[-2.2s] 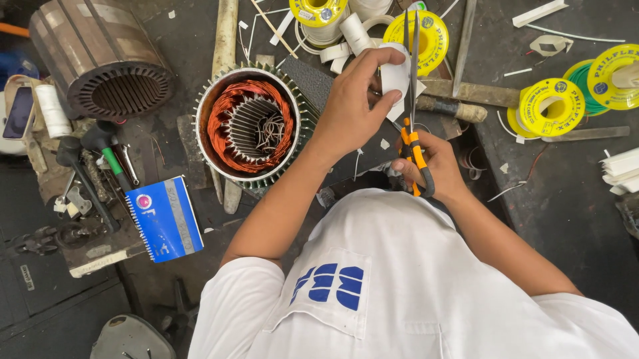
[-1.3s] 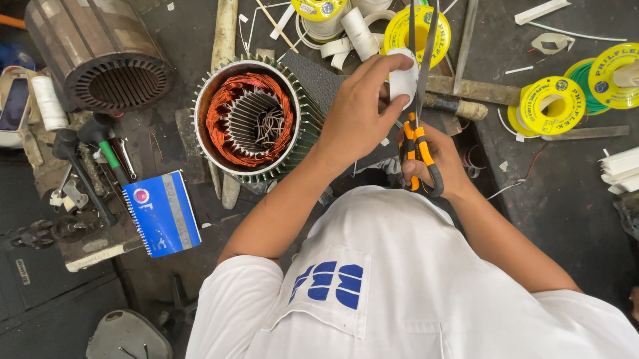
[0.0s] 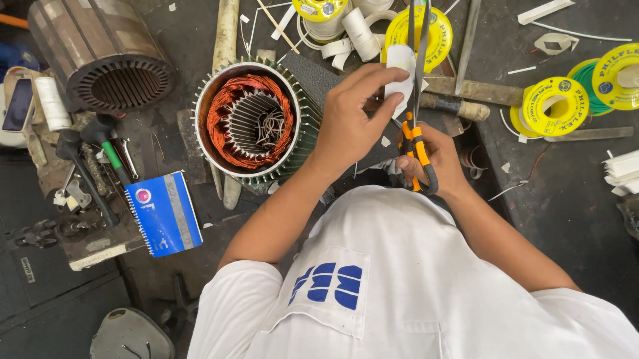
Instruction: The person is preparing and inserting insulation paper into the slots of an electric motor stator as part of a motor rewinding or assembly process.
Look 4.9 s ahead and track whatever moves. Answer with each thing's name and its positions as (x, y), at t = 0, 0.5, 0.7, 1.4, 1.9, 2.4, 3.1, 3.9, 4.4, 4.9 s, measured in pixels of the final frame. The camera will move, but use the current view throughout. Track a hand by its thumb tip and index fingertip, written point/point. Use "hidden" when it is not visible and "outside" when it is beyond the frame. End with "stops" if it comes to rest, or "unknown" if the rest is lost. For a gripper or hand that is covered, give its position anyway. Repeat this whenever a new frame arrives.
white insulation paper piece: (400, 78) (403, 83) (403, 84) (401, 85) (397, 85) (397, 94) (394, 92) (404, 79) (410, 76) (413, 74)
left hand: (399, 93)/(405, 76) (399, 101)/(411, 81) (399, 101)/(412, 82) (386, 97)/(410, 79) (375, 98)/(405, 81) (376, 102)/(406, 92) (366, 105)/(399, 96) (403, 95)/(413, 73) (409, 97)/(420, 76) (411, 95)/(422, 72)
right hand: (397, 161)/(399, 147) (398, 161)/(396, 140) (396, 160)/(396, 143) (397, 158)/(403, 148) (400, 161)/(404, 147) (403, 160)/(406, 147) (405, 165)/(411, 155) (406, 164)/(403, 145) (408, 162)/(406, 145) (409, 162)/(409, 143)

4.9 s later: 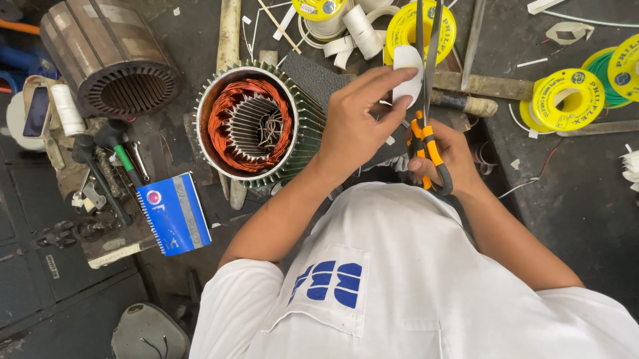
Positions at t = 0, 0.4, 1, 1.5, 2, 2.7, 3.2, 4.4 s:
orange and black scissors: (423, 119) (421, 119) (416, 120) (391, 113) (350, 133) stops
white insulation paper piece: (407, 75) (406, 77) (400, 81) (331, 101) (187, 114) (241, 99) hidden (217, 98)
left hand: (407, 96)/(416, 73) (403, 98)/(413, 74) (395, 100)/(408, 77) (345, 112)/(321, 57) (176, 115)/(183, 105) (217, 122)/(209, 100) (217, 124)/(205, 102) (204, 126)/(199, 106)
right hand: (407, 163)/(408, 143) (407, 164)/(406, 147) (398, 163)/(405, 149) (385, 136)/(400, 119) (334, 93)/(334, 73) (253, 99)/(256, 106) (244, 90)/(251, 95) (224, 91)/(226, 98)

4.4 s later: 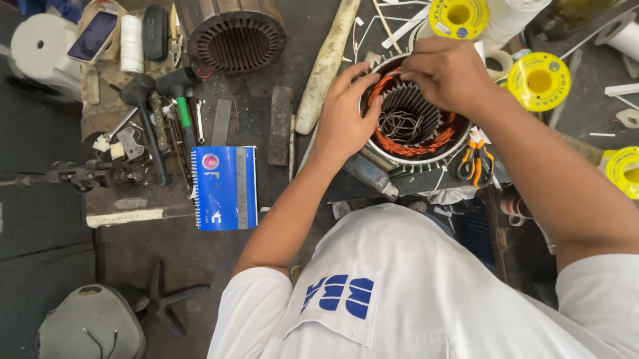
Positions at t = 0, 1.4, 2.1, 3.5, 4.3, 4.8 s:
white insulation paper piece: (393, 73) hidden (401, 54) hidden hidden (409, 43)
left hand: (379, 95)/(380, 75) (370, 82)/(376, 80) (374, 71)/(383, 70) (362, 89)/(375, 85) (369, 90)/(372, 98) (390, 65)/(399, 60)
right hand: (405, 69)/(406, 76) (399, 72)/(398, 72) (414, 61)/(415, 64) (401, 70)/(397, 72) (406, 69)/(395, 73) (433, 51)/(432, 45)

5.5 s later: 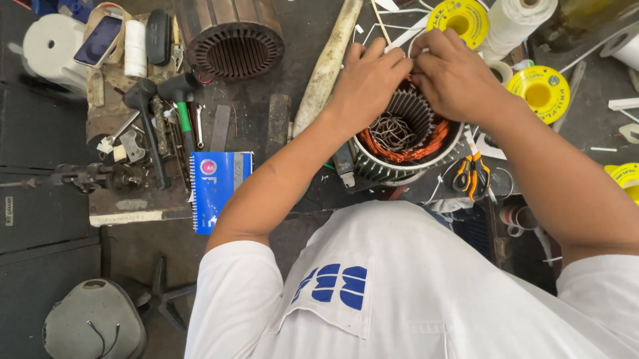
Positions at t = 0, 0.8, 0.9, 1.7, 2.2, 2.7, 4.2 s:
left hand: (391, 72)/(402, 74) (393, 74)/(395, 73) (395, 86)/(394, 78) (382, 82)/(383, 92) (390, 90)/(400, 85) (388, 72)/(395, 71) (366, 88)/(377, 94)
right hand: (413, 77)/(419, 73) (413, 73)/(412, 70) (416, 76)/(414, 73) (403, 79)/(407, 82) (417, 71)/(422, 74) (420, 76)/(424, 73) (396, 70)/(392, 74)

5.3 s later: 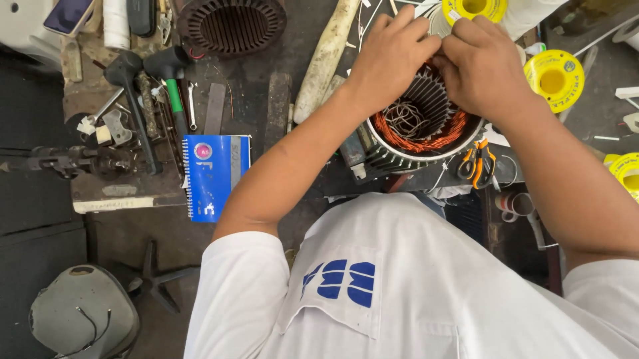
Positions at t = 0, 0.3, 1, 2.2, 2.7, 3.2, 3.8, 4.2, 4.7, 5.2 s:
white insulation paper piece: hidden hidden hidden hidden hidden (497, 82) (510, 112) (496, 105) (482, 115) (471, 124)
finned motor stator with copper windings: (421, 112) (420, 107) (421, 126) (424, 131) (437, 131) (429, 131) (429, 124) (437, 132) stops
left hand: (427, 45)/(424, 52) (437, 41)/(437, 45) (345, 125)/(352, 107) (371, 163)/(375, 140) (374, 148)/(376, 136) (363, 111)/(370, 100) (390, 99)/(402, 79) (405, 109)/(401, 92) (411, 105)/(420, 104) (404, 100)/(416, 103)
right hand: (441, 54)/(453, 58) (457, 65)/(445, 58) (403, 95)/(387, 73) (419, 108)/(433, 111) (403, 143)/(406, 145) (519, 71)/(533, 92) (501, 110)/(528, 115) (494, 104)/(514, 101) (479, 113)/(488, 112) (468, 123)/(475, 121)

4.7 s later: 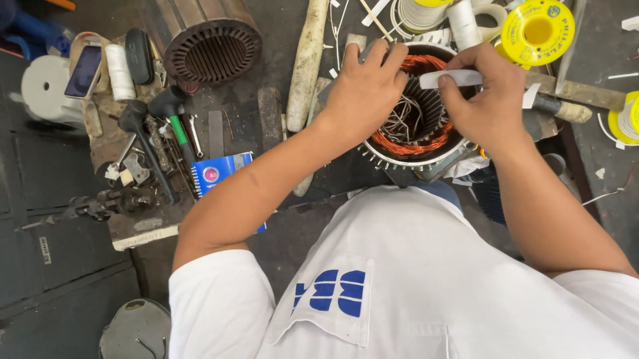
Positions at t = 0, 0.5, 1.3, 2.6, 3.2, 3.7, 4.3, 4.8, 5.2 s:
white insulation paper piece: (449, 79) (441, 91) (439, 77) (385, 71) hidden hidden (397, 55) hidden hidden
finned motor stator with copper windings: (412, 108) (412, 108) (406, 107) (400, 105) (406, 107) (402, 105) (403, 104) (408, 108) (409, 106)
left hand: (381, 86)/(388, 83) (369, 82)/(382, 83) (370, 127)/(367, 83) (359, 99)/(363, 79) (359, 100)/(352, 100) (354, 96)/(353, 101) (368, 96)/(355, 82) (364, 102)/(351, 97) (371, 98)/(349, 102)
right hand: (447, 78)/(454, 74) (437, 90)/(443, 86) (441, 81)/(452, 66) (399, 64)/(406, 74) (388, 61)/(377, 74) (378, 66)/(370, 73) (408, 48)/(403, 47) (372, 66)/(361, 67) (385, 68)/(366, 73)

